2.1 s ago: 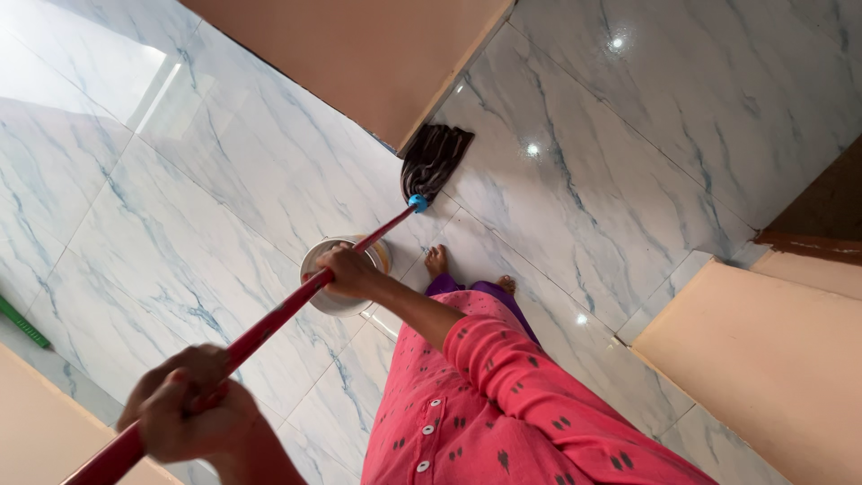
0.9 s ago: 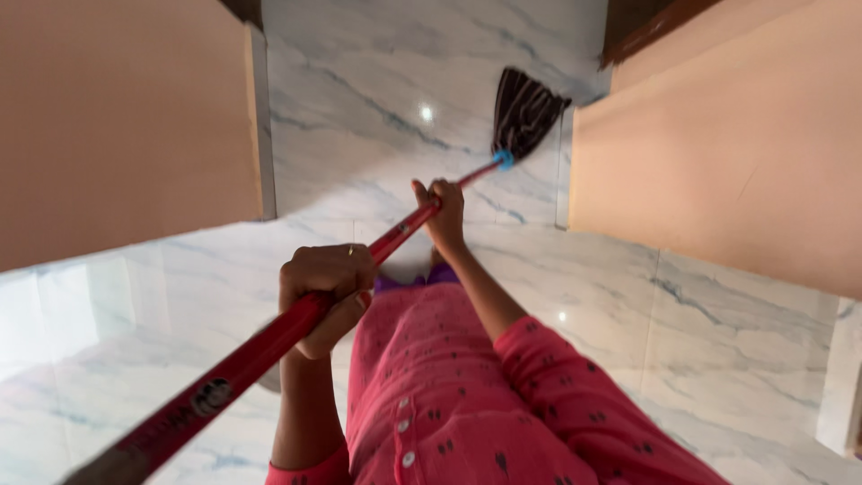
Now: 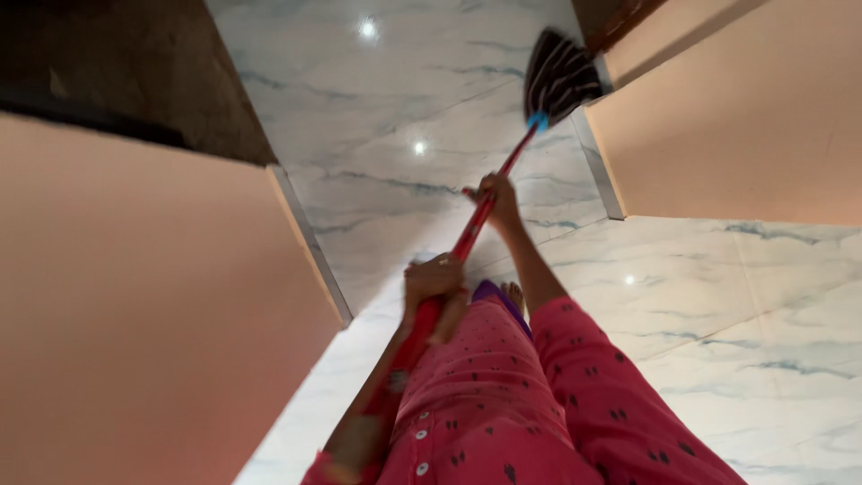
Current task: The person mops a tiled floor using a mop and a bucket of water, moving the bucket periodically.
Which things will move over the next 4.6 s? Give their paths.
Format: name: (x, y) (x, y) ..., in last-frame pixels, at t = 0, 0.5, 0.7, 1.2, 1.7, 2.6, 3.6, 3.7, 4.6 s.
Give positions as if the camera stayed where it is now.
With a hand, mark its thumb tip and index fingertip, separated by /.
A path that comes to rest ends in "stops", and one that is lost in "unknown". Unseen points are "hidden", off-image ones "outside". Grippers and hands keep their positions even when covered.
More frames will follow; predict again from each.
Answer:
red-handled mop: (508, 166) (534, 250) (539, 261) (565, 50) outside (492, 135) outside outside (481, 201)
left hand: (459, 294)/(461, 284) (440, 236)/(435, 247) (465, 208)/(446, 215) outside outside outside outside outside (402, 71)/(380, 64)
right hand: (490, 174)/(493, 184) (490, 246)/(498, 250) (497, 246)/(503, 246) (497, 93)/(506, 99) (335, 11)/outside (457, 145)/(461, 145) outside outside (440, 175)/(441, 183)

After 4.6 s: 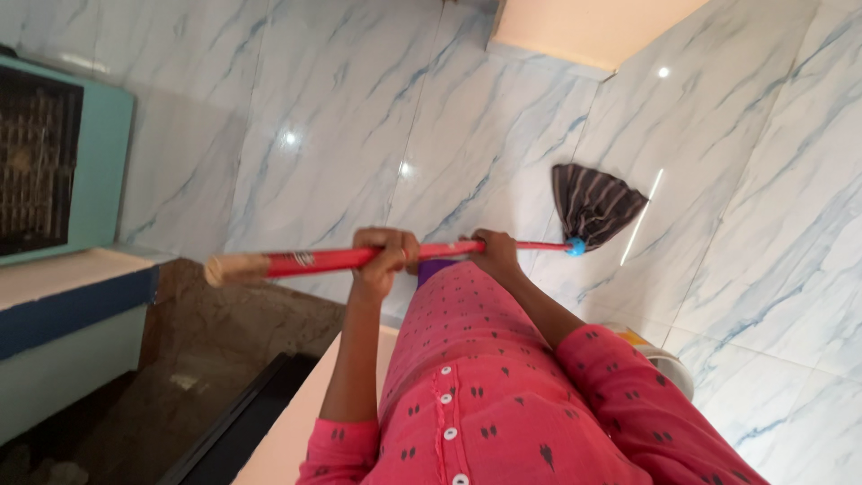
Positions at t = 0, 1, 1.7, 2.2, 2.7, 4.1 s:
red-handled mop: (523, 245) (235, 297) (471, 273) (550, 255) (369, 261) (394, 146)
left hand: (396, 255)/(381, 268) outside (346, 414)/(356, 431) (456, 310)/(455, 330) (348, 413)/(348, 430) (403, 278)/(418, 280)
right hand: (469, 241)/(475, 244) (249, 348)/(255, 337) (439, 306)/(448, 297) (504, 264)/(525, 259) (375, 256)/(387, 253) (425, 175)/(428, 169)

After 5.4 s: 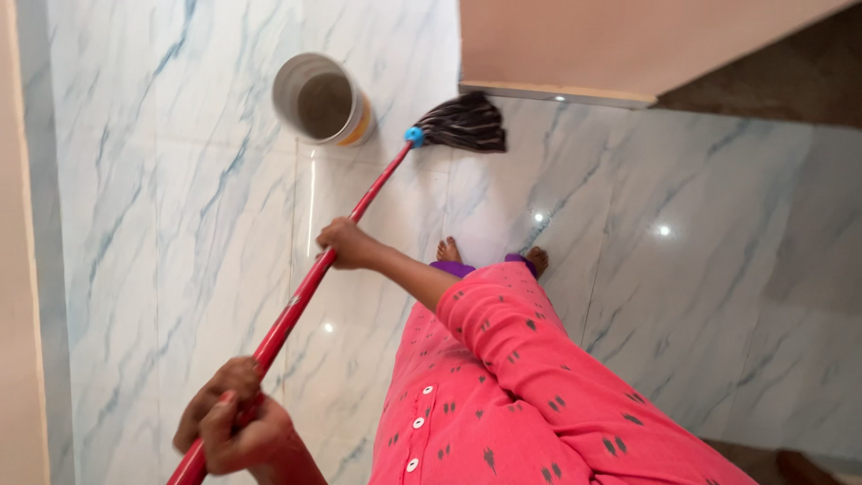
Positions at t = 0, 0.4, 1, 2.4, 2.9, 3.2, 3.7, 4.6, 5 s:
red-handled mop: (361, 209) (395, 251) (593, 215) (337, 282) (403, 286) (504, 264) (616, 307) (319, 184) (333, 230)
left hand: (224, 403)/(232, 422) (215, 433)/(224, 459) (449, 261)/(460, 271) outside (222, 433)/(229, 454) (340, 323)/(346, 340) (523, 283)/(514, 302) (53, 263)/(88, 267) (45, 253)/(51, 279)
right hand: (323, 256)/(334, 251) (358, 303)/(362, 296) (512, 230)/(524, 227) (317, 317)/(323, 309) (373, 315)/(376, 311) (454, 273)/(462, 273) (553, 283)/(566, 288) (282, 208)/(296, 203) (280, 246)/(289, 239)

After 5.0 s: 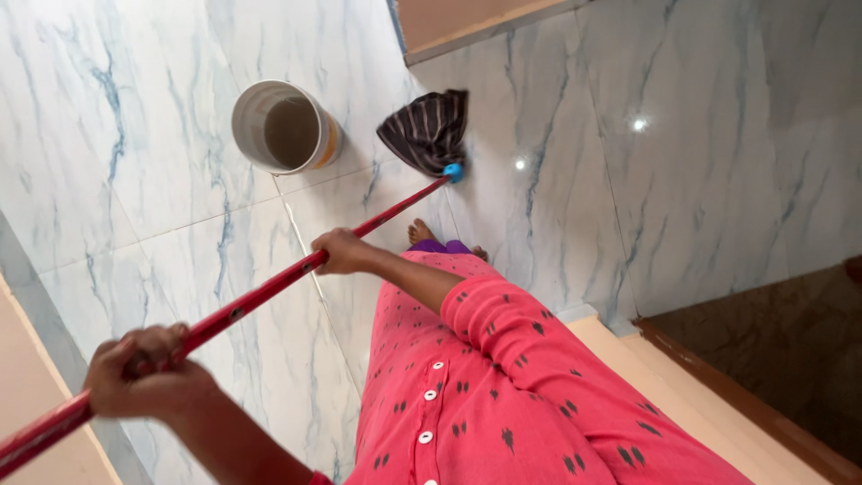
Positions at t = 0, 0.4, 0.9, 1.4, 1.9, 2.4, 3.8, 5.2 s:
red-handled mop: (366, 228) (511, 216) (603, 285) (519, 196) (326, 92) (414, 184) (328, 61) (437, 250)
left hand: (119, 353)/(136, 376) (358, 231)/(370, 244) (553, 264)/(534, 273) (422, 202)/(396, 197) (62, 154)/(78, 180) (179, 137)/(178, 165) outside/(19, 23) (331, 227)/(304, 211)
right hand: (318, 271)/(323, 261) (449, 222)/(462, 222) (549, 256)/(555, 261) (470, 185)/(480, 194) (272, 132)/(282, 125) (355, 172)/(364, 176) (265, 65)/(282, 67) (427, 210)/(421, 226)

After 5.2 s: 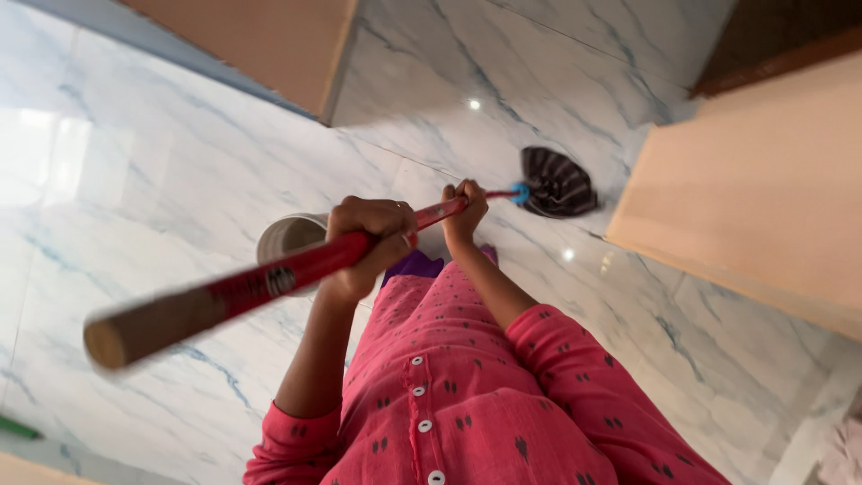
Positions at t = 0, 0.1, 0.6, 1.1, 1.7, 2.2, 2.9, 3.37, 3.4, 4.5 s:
red-handled mop: (490, 194) (459, 163) (299, 193) (421, 199) (583, 247) (619, 165) (635, 49) (570, 185) (568, 194) (619, 13)
left hand: (404, 242)/(377, 252) (371, 239)/(359, 249) (142, 349)/(160, 382) (202, 267)/(221, 302) (486, 216)/(470, 245) (565, 89)/(543, 113) (588, 37)/(584, 57) (530, 94)/(524, 113) (531, 98)/(524, 118) outside
right hand: (452, 187)/(461, 201) (427, 163)/(437, 177) (269, 242)/(280, 236) (364, 229)/(369, 223) (497, 239)/(507, 239) (529, 172)/(542, 175) (554, 81)/(563, 87) (496, 190)/(510, 198) (496, 196)/(510, 207) (527, 65)/(544, 67)

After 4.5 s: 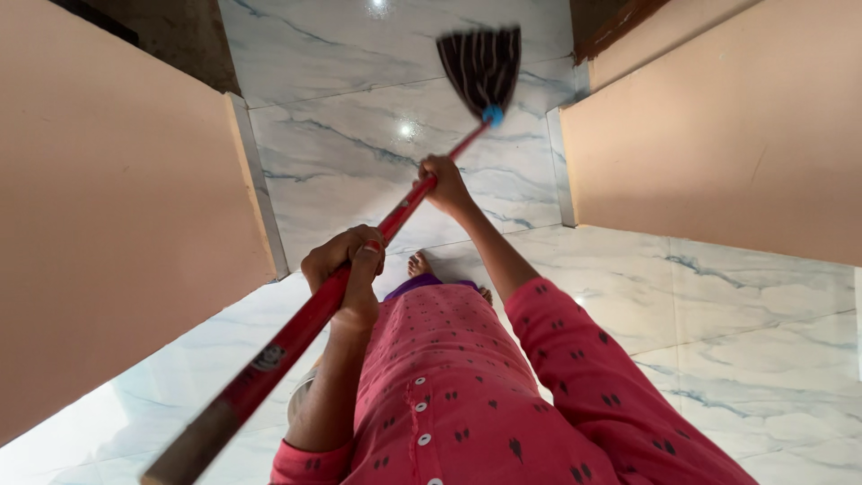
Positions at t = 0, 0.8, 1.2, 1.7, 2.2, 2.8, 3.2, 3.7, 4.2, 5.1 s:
red-handled mop: (457, 151) (435, 228) (334, 145) (269, 328) (344, 241) (439, 241) (304, 243) (278, 357) (399, 303) (413, 322)
left hand: (368, 249)/(362, 277) (406, 274)/(384, 295) (330, 291)/(324, 309) outside (218, 435)/(229, 454) (322, 326)/(324, 339) (223, 451)/(213, 470) outside outside (337, 472)/outside
right hand: (414, 185)/(428, 181) (441, 208)/(444, 223) (349, 179)/(352, 178) (282, 375)/(285, 373) (337, 282)/(335, 284) (400, 251)/(420, 254) (304, 280)/(318, 272) (289, 403)/(285, 396) (380, 318)/(378, 319) (391, 303)/(401, 305)

